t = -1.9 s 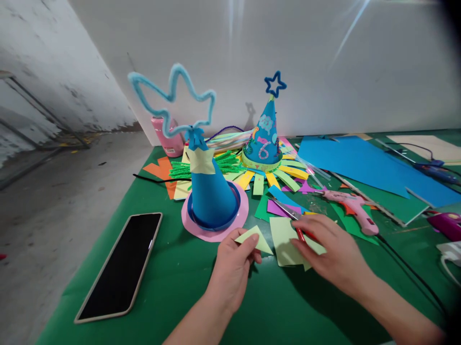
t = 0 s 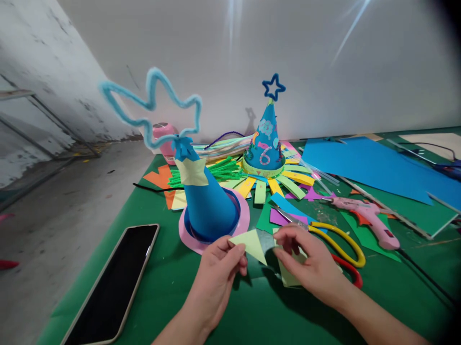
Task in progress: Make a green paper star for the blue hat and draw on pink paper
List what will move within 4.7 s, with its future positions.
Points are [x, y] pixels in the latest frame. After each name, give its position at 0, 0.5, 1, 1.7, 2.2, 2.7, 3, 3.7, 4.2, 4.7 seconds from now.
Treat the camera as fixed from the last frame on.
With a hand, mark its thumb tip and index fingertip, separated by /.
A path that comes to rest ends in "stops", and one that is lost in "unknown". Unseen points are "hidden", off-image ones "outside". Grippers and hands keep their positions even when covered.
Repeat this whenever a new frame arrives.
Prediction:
small folded light green paper triangle: [250, 244] [262, 259] [260, 255] [262, 259] [262, 258] [263, 257] [260, 251] [259, 246] [262, 249] [262, 248]
left hand: [245, 244]/[242, 254] [262, 260]/[259, 273] [262, 260]/[261, 275] [257, 261]/[263, 263] [261, 262]/[266, 266] [261, 264]/[268, 271] [251, 250]/[255, 263] [254, 253]/[255, 266] [265, 262]/[268, 273] [265, 262]/[267, 275]
right hand: [280, 253]/[277, 249] [269, 276]/[264, 274] [265, 261]/[271, 264] [262, 264]/[271, 269] [265, 261]/[272, 268] [265, 263]/[271, 268] [272, 251]/[269, 238] [267, 256]/[262, 231] [269, 251]/[266, 258] [268, 256]/[267, 259]

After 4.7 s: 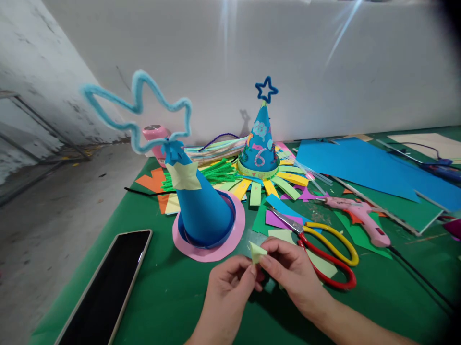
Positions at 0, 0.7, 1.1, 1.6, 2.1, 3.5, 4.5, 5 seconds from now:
small folded light green paper triangle: [257, 252] [259, 254] [258, 254] [252, 264] [256, 274] [256, 272] [258, 254] [260, 253]
left hand: [260, 266]/[262, 280] [264, 271]/[267, 282] [267, 266]/[268, 280] [259, 264]/[255, 268] [255, 261]/[252, 275] [254, 257]/[253, 275] [258, 258]/[253, 280] [260, 263]/[257, 263]
right hand: [263, 260]/[262, 263] [263, 253]/[269, 268] [266, 249]/[267, 266] [261, 265]/[260, 278] [260, 265]/[264, 279] [261, 259]/[266, 273] [268, 254]/[265, 248] [267, 250]/[262, 239]

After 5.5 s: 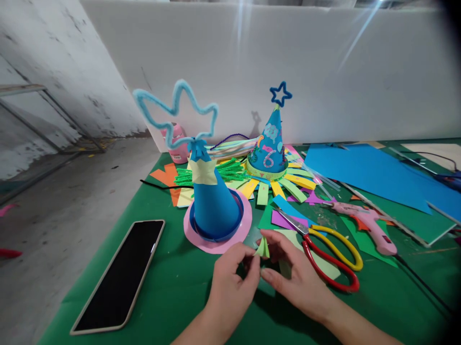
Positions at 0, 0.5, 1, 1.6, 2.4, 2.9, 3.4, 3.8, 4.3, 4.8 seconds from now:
left hand: [258, 259]/[260, 265] [254, 248]/[253, 254] [261, 253]/[262, 266] [263, 256]/[262, 260] [260, 250]/[257, 260] [269, 258]/[266, 266] [263, 251]/[269, 268] [262, 253]/[269, 268] [260, 250]/[271, 264] [266, 259]/[268, 271]
right hand: [263, 269]/[261, 235] [270, 248]/[266, 239] [270, 256]/[266, 242] [271, 254]/[266, 239] [266, 263]/[269, 270] [269, 254]/[266, 249] [273, 253]/[263, 245] [275, 256]/[267, 250] [281, 261]/[263, 255] [281, 261]/[266, 259]

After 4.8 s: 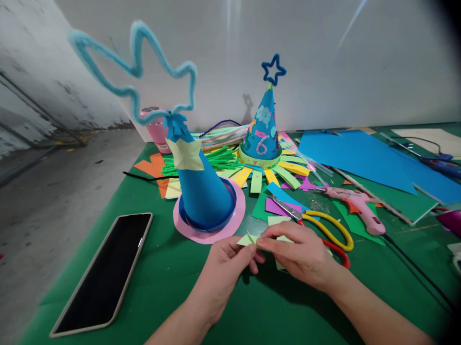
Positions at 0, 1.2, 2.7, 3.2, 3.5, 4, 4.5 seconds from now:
left hand: [259, 246]/[261, 258] [258, 244]/[266, 261] [264, 250]/[261, 267] [262, 251]/[260, 265] [257, 247]/[265, 259] [261, 245]/[264, 262] [261, 246]/[256, 248]
right hand: [274, 248]/[258, 247] [261, 237]/[261, 247] [260, 242]/[259, 252] [259, 239]/[263, 250] [260, 235]/[265, 246] [261, 236]/[263, 248] [261, 240]/[263, 250]

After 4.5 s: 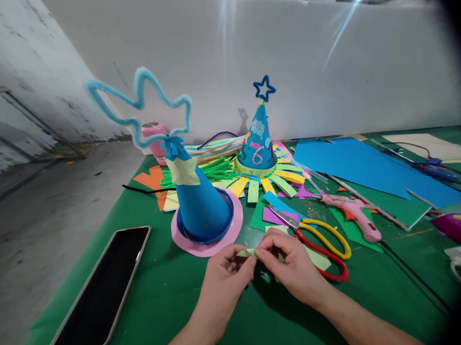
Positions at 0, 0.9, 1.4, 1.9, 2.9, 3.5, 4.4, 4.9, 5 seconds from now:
small folded light green paper triangle: [249, 252] [255, 260] [254, 261] [255, 261] [254, 258] [254, 253] stops
left hand: [258, 258]/[254, 260] [253, 250]/[251, 264] [250, 251]/[246, 267] [251, 252]/[251, 270] [248, 252]/[246, 262] [249, 253]/[250, 268] [250, 257]/[247, 271] [244, 255]/[244, 261] [244, 256]/[245, 264]
right hand: [258, 251]/[260, 262] [258, 254]/[266, 266] [257, 255]/[262, 265] [256, 261]/[256, 262] [262, 251]/[261, 253] [263, 253]/[256, 251] [258, 247]/[263, 260] [260, 244]/[264, 259] [261, 244]/[263, 259]

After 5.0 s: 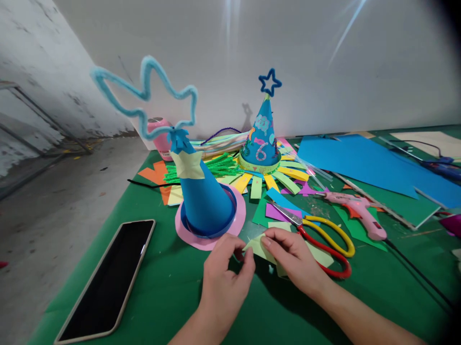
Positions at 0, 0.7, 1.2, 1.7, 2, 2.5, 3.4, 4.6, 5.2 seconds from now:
left hand: [247, 250]/[248, 258] [256, 249]/[252, 257] [251, 243]/[252, 253] [256, 250]/[254, 258] [250, 249]/[250, 258] [252, 256]/[257, 256] [257, 245]/[257, 254] [254, 245]/[253, 256] [256, 247]/[254, 259]
right hand: [264, 239]/[266, 253] [263, 238]/[268, 256] [271, 249]/[260, 239] [261, 239]/[264, 250] [261, 240]/[265, 251] [261, 245]/[260, 254] [267, 238]/[263, 251] [263, 243]/[263, 255] [260, 245]/[261, 254]

